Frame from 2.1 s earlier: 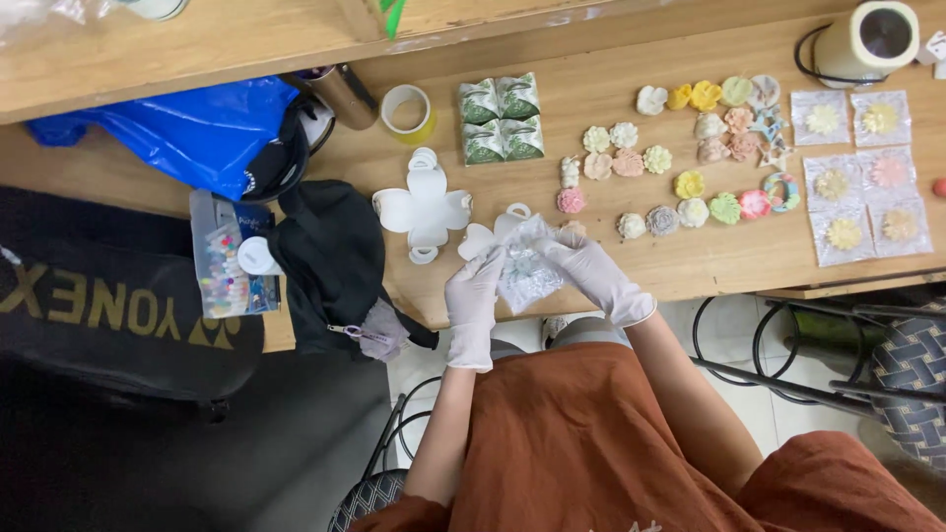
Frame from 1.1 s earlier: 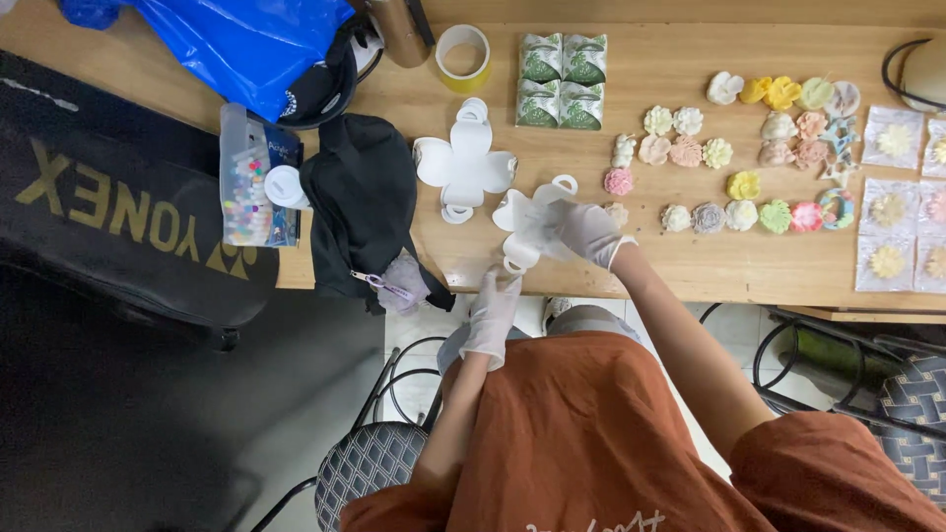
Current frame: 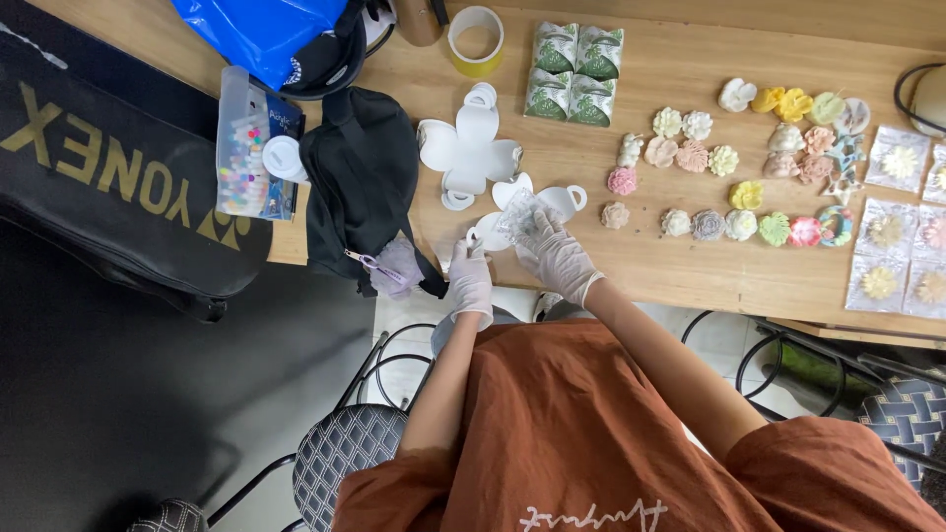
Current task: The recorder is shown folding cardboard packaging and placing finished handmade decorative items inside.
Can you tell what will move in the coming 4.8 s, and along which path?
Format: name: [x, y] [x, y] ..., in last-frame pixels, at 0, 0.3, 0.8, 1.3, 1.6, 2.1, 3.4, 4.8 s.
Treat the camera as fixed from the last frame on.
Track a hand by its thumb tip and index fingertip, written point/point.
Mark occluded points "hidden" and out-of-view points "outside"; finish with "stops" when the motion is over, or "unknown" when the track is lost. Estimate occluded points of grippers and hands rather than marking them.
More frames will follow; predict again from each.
left hand: [479, 242]/[480, 240] [485, 239]/[479, 242] [500, 235]/[485, 227] [495, 234]/[483, 229] [498, 228]/[487, 211] [523, 244]/[516, 198] [517, 236]/[517, 233] [524, 241]/[530, 207]
right hand: [529, 261]/[519, 233] [547, 235]/[557, 223] [538, 226]/[552, 218] [537, 226]/[553, 220] [531, 220]/[549, 205] [529, 235]/[525, 200] [533, 240]/[537, 214] [543, 244]/[541, 231]

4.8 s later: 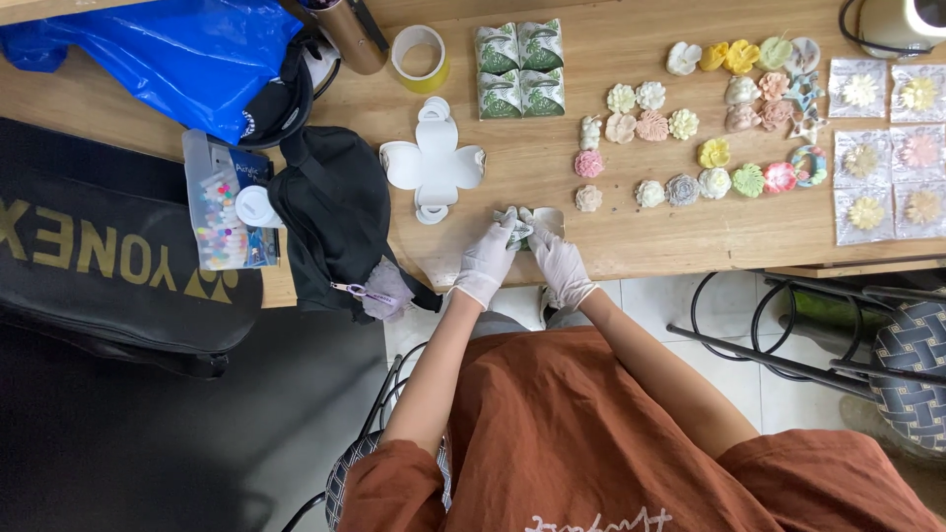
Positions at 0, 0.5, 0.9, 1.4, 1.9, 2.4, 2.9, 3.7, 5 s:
green and white folding gift box: [520, 228] [521, 223] [560, 247] [556, 245] [533, 246] [516, 243] [519, 237] [522, 237] [501, 139]
left hand: [513, 242]/[513, 207] [514, 242]/[508, 200] [497, 287]/[463, 245] [494, 301]/[469, 273] [502, 293]/[482, 276] [485, 247]/[488, 238] [515, 250]/[499, 221] [505, 279]/[476, 260] [454, 224]/[440, 188]
right hand: [533, 242]/[529, 229] [528, 227]/[535, 198] [509, 241]/[512, 231] [556, 199]/[552, 181] [540, 229]/[538, 221] [529, 237]/[527, 218] [531, 235]/[532, 222] [537, 233]/[531, 226] [507, 139]/[511, 114]

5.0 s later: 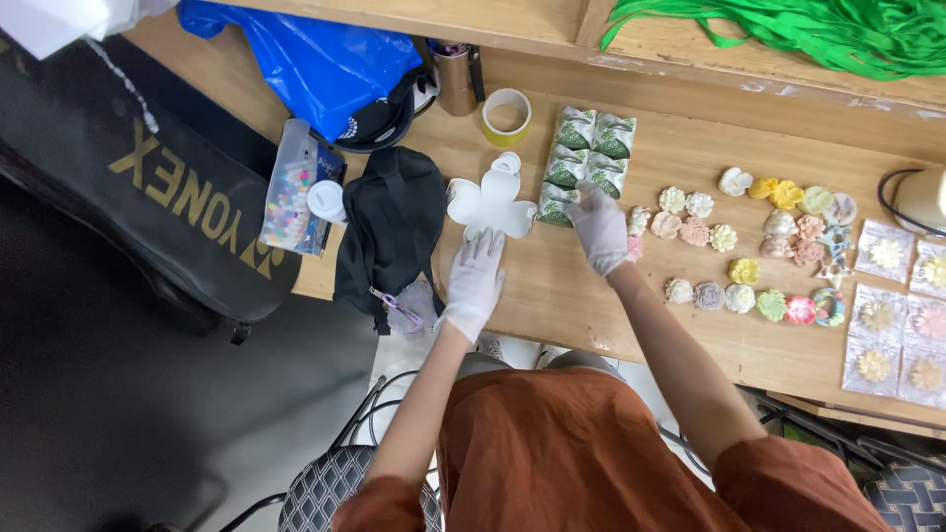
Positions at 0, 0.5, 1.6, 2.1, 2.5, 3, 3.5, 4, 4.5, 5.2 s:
green and white folding gift box: [491, 205] [489, 212] [571, 300] [566, 294] [556, 289] [556, 289] [561, 285] [557, 285] [551, 294] [549, 296]
bagged yellow flower: [872, 366] [872, 366] [913, 389] [882, 376] [699, 321] [562, 288] [561, 294] [562, 294] [549, 295] [551, 295]
left hand: [499, 268]/[496, 232] [467, 251]/[470, 251] [555, 349]/[575, 324] [568, 359]/[579, 329] [542, 356]/[537, 330] [516, 354]/[503, 329] [536, 314]/[539, 322] [520, 302]/[516, 303] [526, 294]/[519, 294] [535, 302]/[519, 273]
right hand: [569, 208]/[579, 188] [620, 304]/[622, 290] [915, 389]/[917, 420] [874, 362]/[880, 367] [693, 319]/[693, 309] [558, 286]/[565, 277] [547, 323]/[542, 293] [559, 335]/[553, 308] [574, 303]/[585, 301] [571, 295]/[581, 285]

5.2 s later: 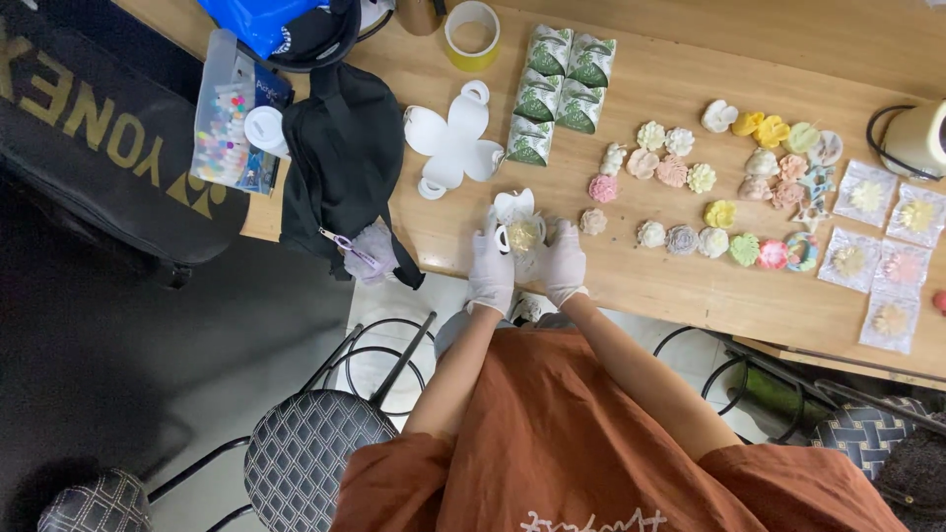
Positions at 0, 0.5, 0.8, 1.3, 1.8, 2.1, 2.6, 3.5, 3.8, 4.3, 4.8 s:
left hand: [503, 242]/[486, 212] [529, 250]/[521, 205] [526, 245]/[525, 204] [516, 238]/[520, 229] [516, 234]/[518, 231] [515, 232]/[515, 234] [516, 234]/[516, 234] [512, 246]/[520, 214] [516, 245]/[526, 214] [519, 240]/[526, 216] [509, 282]/[483, 245]
right hand: [541, 234]/[552, 224] [536, 248]/[529, 228] [526, 241]/[531, 230] [534, 236]/[538, 234] [554, 252]/[561, 228] [537, 240]/[542, 212] [542, 238]/[538, 220] [540, 238]/[539, 225] [541, 239]/[538, 228] [546, 231]/[551, 209] [521, 246]/[516, 214]

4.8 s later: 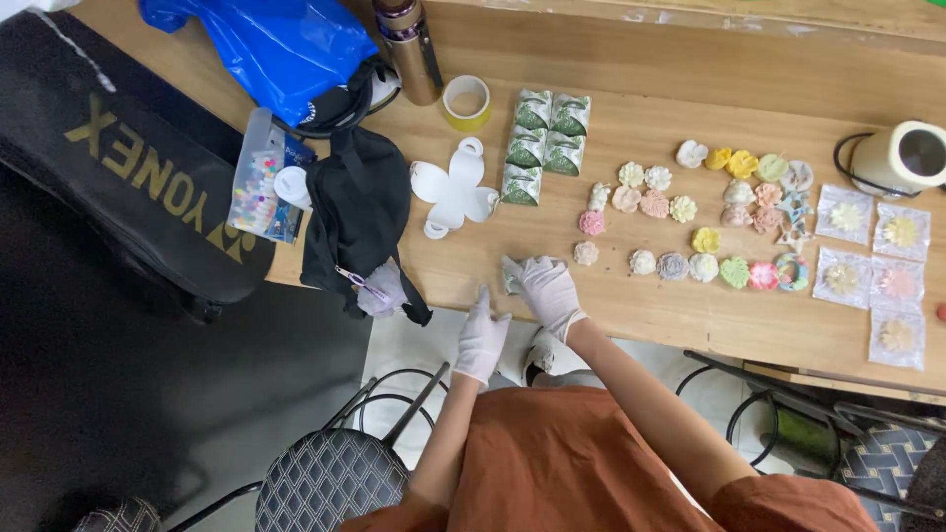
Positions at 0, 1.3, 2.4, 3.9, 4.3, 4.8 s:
green and white folding gift box: [520, 275] [533, 276] [556, 221] [581, 195] stops
white petal-shaped box blank: [454, 191] [454, 191] [454, 191] [476, 202] [510, 106] [494, 93]
left hand: [508, 320]/[483, 285] [519, 285]/[517, 259] [487, 325]/[475, 301] [470, 248]/[460, 241] [489, 124]/[495, 147] [444, 141]/[465, 138]
right hand: [514, 284]/[507, 254] [545, 283]/[547, 280] [560, 213]/[562, 208] [577, 319]/[575, 310] [565, 326]/[565, 315] [568, 322]/[572, 320]

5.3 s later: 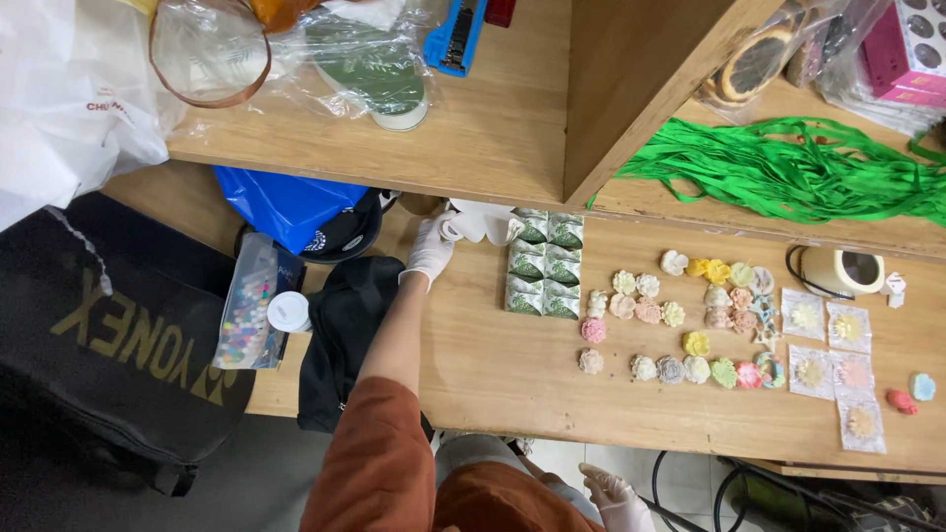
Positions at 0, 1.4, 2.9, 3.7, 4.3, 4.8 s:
white petal-shaped box blank: hidden hidden [493, 378] [523, 375] stops
bagged peach flower: [862, 426] [862, 426] [862, 426] [862, 426] [873, 423] [885, 436]
left hand: [452, 233]/[451, 210] [451, 251]/[440, 244] [481, 375]/[483, 373] [480, 377]/[463, 366] [529, 436]/[513, 420] [630, 433]/[612, 415]
right hand: [585, 481]/[581, 469] [585, 481]/[580, 472] [586, 483]/[581, 473] [839, 460]/[847, 454] [887, 418]/[925, 439] [910, 437]/[926, 447]

